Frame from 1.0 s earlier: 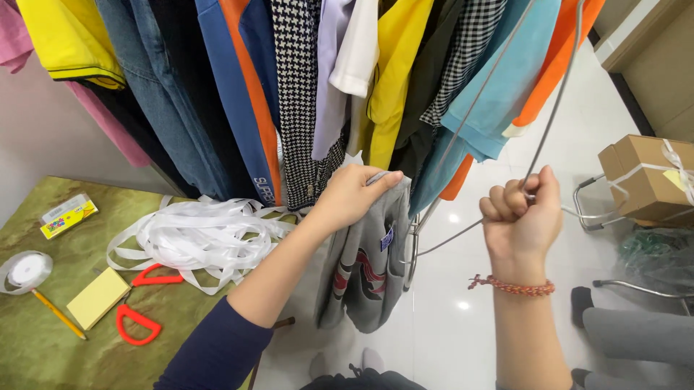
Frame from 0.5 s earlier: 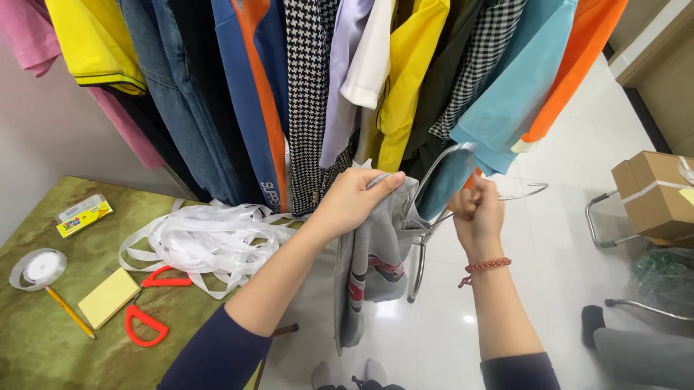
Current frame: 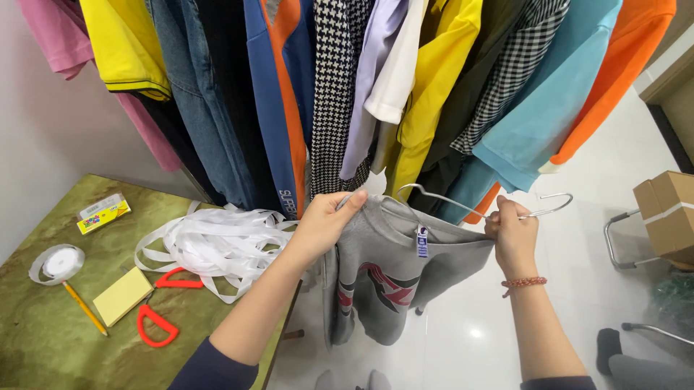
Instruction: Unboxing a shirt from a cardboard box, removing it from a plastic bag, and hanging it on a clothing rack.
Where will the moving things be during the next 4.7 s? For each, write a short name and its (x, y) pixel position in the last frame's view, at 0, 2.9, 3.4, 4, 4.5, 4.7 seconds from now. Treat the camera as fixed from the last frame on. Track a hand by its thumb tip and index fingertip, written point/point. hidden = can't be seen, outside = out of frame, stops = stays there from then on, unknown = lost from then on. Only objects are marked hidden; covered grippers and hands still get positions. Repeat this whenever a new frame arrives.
gray printed shirt: (390, 265) hidden (378, 187) (403, 206) (355, 156) (350, 104)
silver wire hanger: (466, 208) hidden outside (455, 21) outside outside
lavender garment on wooden hanger: (367, 92) (367, 92) (367, 92) outside outside outside
left hand: (358, 197)/(365, 209) (352, 5)/(386, 28) (348, 55)/(360, 52) (406, 57)/(414, 51) (362, 91)/(367, 91) (353, 51)/(376, 63)

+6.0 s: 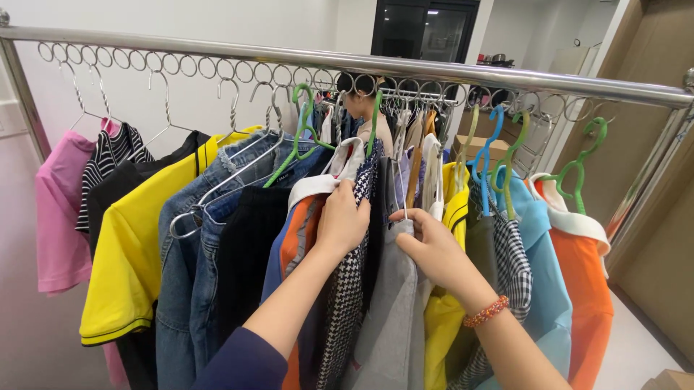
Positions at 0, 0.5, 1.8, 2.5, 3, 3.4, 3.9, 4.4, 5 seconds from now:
gray printed shirt: (390, 320) (387, 325) (384, 317) (377, 318) (381, 332) (383, 353) (353, 350) (366, 374) outside
silver wire hanger: (399, 165) (399, 165) (398, 166) (392, 165) (397, 172) (397, 161) (391, 161) (394, 181) (394, 181)
houndstooth garment on green hanger: (349, 276) (338, 271) (337, 272) (337, 272) (337, 272) (341, 293) (329, 283) (324, 351) (324, 359)
blue and orange collared shirt: (298, 249) (298, 249) (292, 268) (282, 267) (277, 273) (275, 306) stops
lavender garment on wooden hanger: (403, 179) (403, 179) (403, 179) (403, 179) (403, 179) (403, 179) (403, 179) (401, 251) (418, 271)
white shirt: (432, 179) (432, 179) (432, 179) (432, 179) (432, 179) (432, 179) (432, 179) (448, 239) (469, 333)
left hand: (362, 200)/(354, 189) (348, 192)/(340, 182) (322, 157)/(320, 166) (308, 150)/(308, 161) (314, 162)/(309, 166) (353, 218)/(355, 180) (346, 215)/(353, 179) (382, 262)/(376, 229) (355, 283)/(371, 248)
right hand: (405, 244)/(394, 220) (402, 243)/(392, 219) (401, 238)/(406, 198) (382, 228)/(386, 201) (398, 232)/(400, 202) (391, 223)/(399, 199) (365, 216)/(375, 191) (398, 264)/(417, 214) (435, 249)/(447, 214)

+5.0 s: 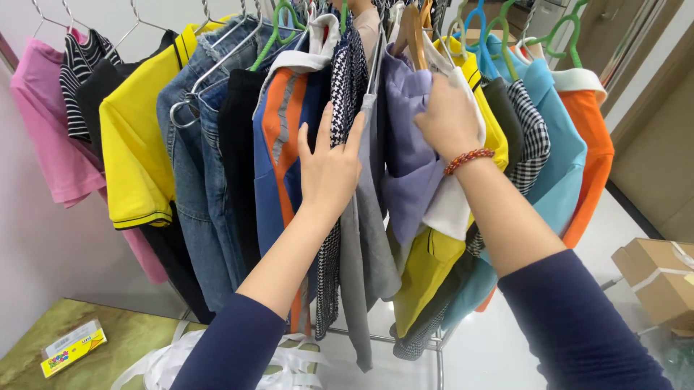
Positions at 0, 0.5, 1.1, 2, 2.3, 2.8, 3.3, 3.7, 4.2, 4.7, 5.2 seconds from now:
gray printed shirt: (364, 233) (367, 216) (361, 223) (361, 223) (361, 223) hidden hidden hidden hidden hidden hidden
houndstooth garment on green hanger: (331, 238) (328, 177) (328, 177) (328, 177) (328, 177) hidden hidden hidden hidden hidden hidden
lavender garment on wooden hanger: (410, 152) (410, 152) (392, 163) (392, 163) hidden hidden hidden hidden hidden hidden hidden
white shirt: (453, 190) (424, 175) (424, 175) (424, 175) hidden hidden hidden hidden hidden hidden hidden
left hand: (349, 150)/(361, 114) (410, 246)/(407, 224) (383, 317)/(383, 306) outside unknown
right hand: (423, 118)/(434, 83) (403, 208)/(425, 179) (431, 276)/(427, 269) outside outside outside outside outside unknown

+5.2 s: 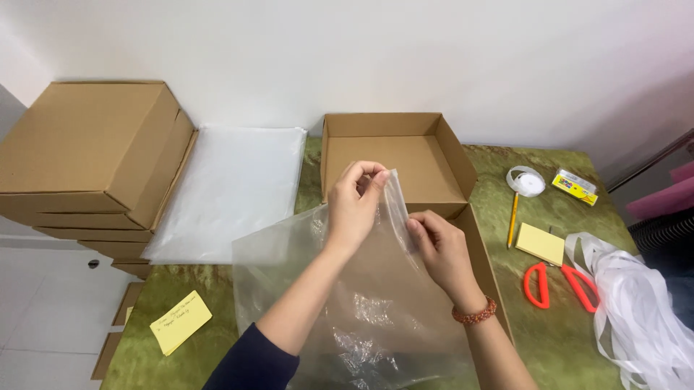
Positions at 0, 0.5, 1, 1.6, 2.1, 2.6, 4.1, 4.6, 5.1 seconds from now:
clear plastic zip bag: (352, 298) (343, 289) (346, 297) (327, 292) (335, 289) (332, 258) (228, 153) (233, 197) (234, 195)
left hand: (385, 170)/(384, 173) (316, 163)/(319, 164) (334, 174)/(336, 174) (325, 172)/(324, 173) (295, 167)/(298, 171) (259, 169)/(261, 172) (173, 162)/(171, 135) (202, 238)/(201, 218) (204, 241)/(202, 221)
right hand: (409, 221)/(403, 223) (421, 256)/(416, 239) (409, 249)/(418, 222) (404, 241)/(402, 239) (411, 309)/(416, 309) (402, 252)/(396, 257) (275, 160)/(278, 164) (275, 217)/(291, 192) (237, 232)/(249, 216)

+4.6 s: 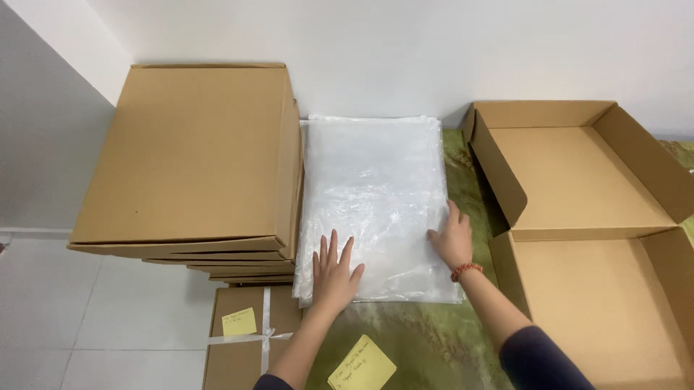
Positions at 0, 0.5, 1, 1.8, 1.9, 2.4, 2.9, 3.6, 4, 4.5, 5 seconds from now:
cardboard box with hinged lid: (591, 249) (591, 249) (591, 249) (591, 249) (591, 249) (591, 249) (591, 249) (590, 283) (599, 288) (608, 297) (622, 310)
left hand: (362, 267)/(352, 239) (364, 269)/(353, 243) (378, 221)/(372, 198) (371, 255)/(358, 231) (380, 282)/(368, 254) (412, 316)/(403, 282) (580, 346)/(538, 306) (524, 310)/(488, 304) (536, 317)/(497, 313) (529, 323)/(498, 316) (613, 339)/(566, 297)
right hand: (428, 233)/(446, 203) (402, 259)/(406, 235) (385, 224)/(389, 201) (386, 223)/(392, 200) (388, 225)/(393, 201) (468, 275)/(471, 251) (682, 299)/(672, 284) outside outside outside outside/(693, 296)

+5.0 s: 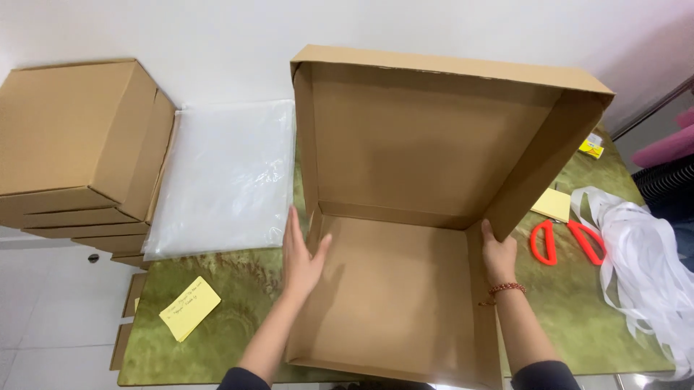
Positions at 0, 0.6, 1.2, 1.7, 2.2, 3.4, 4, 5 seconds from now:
cardboard box with hinged lid: (401, 233) (398, 243) (393, 266) (384, 201) (375, 216) (385, 210) (412, 199) (405, 193)
left hand: (329, 235)/(292, 204) (286, 168)/(246, 121) (237, 212)/(280, 211) (294, 231)/(308, 229) (272, 231)/(288, 223) (304, 234)/(291, 226) (235, 182)/(255, 160) (274, 184)/(264, 155)
right hand: (483, 221)/(486, 224) (488, 234)/(501, 211) (560, 280)/(574, 231) (463, 266)/(466, 257) (565, 253)/(530, 231) (466, 245)/(474, 247) (585, 209)/(560, 178) (530, 202)/(531, 182)

